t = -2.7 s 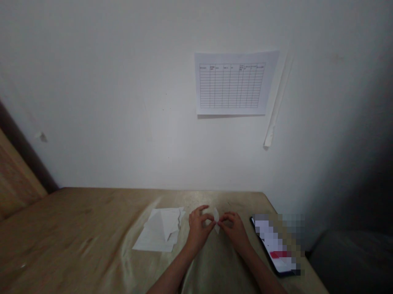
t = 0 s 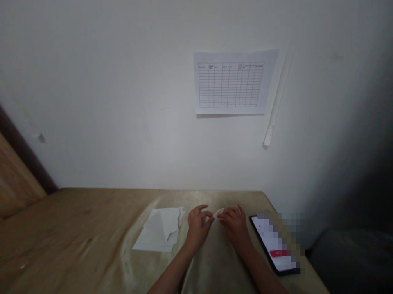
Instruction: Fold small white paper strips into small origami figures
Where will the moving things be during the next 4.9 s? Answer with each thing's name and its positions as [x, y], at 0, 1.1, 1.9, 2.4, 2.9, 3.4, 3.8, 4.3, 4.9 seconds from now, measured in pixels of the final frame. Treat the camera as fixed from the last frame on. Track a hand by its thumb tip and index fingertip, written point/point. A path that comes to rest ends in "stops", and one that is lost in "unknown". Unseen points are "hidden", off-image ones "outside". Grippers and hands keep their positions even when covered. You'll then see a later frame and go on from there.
small folded white paper piece: [217, 214] [214, 228] [215, 228] [214, 227] [216, 218] stops
left hand: [211, 219]/[213, 218] [211, 224]/[213, 224] [211, 229]/[213, 226] [210, 228]/[212, 220] [214, 223]/[214, 221] stops
right hand: [224, 220]/[217, 218] [219, 228]/[216, 230] [220, 226]/[216, 229] [218, 227]/[216, 228] [221, 219]/[221, 220] stops

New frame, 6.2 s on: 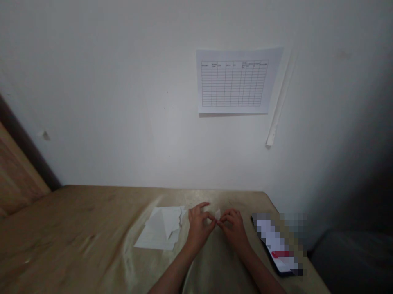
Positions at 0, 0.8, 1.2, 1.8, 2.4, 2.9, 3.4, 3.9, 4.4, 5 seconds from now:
right hand: [218, 220]/[219, 224] [219, 218]/[220, 224] [221, 219]/[222, 210] [221, 218]/[222, 219] [221, 220]/[220, 222] [221, 221]/[220, 223] [220, 222]/[220, 224] [224, 218]/[224, 222] [226, 217]/[223, 221] [221, 221]/[220, 222]

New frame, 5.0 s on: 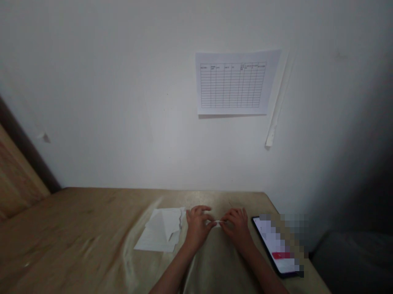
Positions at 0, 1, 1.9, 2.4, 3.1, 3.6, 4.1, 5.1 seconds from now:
left hand: [216, 224]/[215, 223] [211, 222]/[212, 223] [209, 221]/[211, 220] [214, 223]/[213, 221] [215, 223]/[215, 224] [212, 222]/[214, 222] [213, 219]/[213, 219] [215, 222]/[216, 222]
right hand: [221, 222]/[221, 223] [226, 219]/[224, 222] [231, 215]/[229, 220] [223, 220]/[222, 222] [225, 220]/[224, 223] [230, 217]/[227, 220] [224, 220]/[220, 215] [220, 222]/[220, 224]

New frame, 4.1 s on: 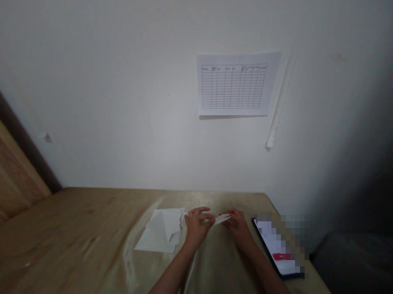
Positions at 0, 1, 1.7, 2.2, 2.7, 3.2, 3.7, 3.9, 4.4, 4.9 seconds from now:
left hand: [213, 220]/[214, 220] [215, 223]/[216, 223] [217, 225]/[219, 225] [215, 224]/[217, 224] [214, 224]/[217, 224] [217, 225]/[217, 225] stops
right hand: [224, 221]/[221, 215] [221, 222]/[221, 225] [220, 220]/[222, 226] [223, 219]/[224, 219] [224, 222]/[222, 223] [223, 221]/[223, 218] [222, 222]/[222, 223] [220, 223]/[221, 223] [224, 222]/[224, 223] [227, 220]/[227, 221]

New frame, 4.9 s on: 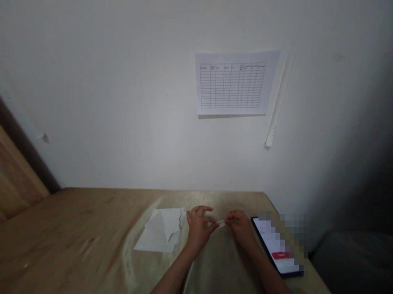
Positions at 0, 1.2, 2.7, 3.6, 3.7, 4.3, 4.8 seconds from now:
small folded white paper piece: [220, 223] [219, 223] [219, 232] stops
left hand: [218, 225]/[217, 225] [217, 224]/[215, 226] [216, 233]/[221, 227] [220, 238]/[219, 229] [220, 238]/[218, 230] [220, 234]/[217, 230] [221, 249]/[216, 229]
right hand: [227, 219]/[226, 220] [223, 219]/[224, 222] [226, 220]/[224, 219] [222, 227]/[220, 229] [221, 228]/[220, 229] [222, 231]/[220, 229] [224, 240]/[219, 228]

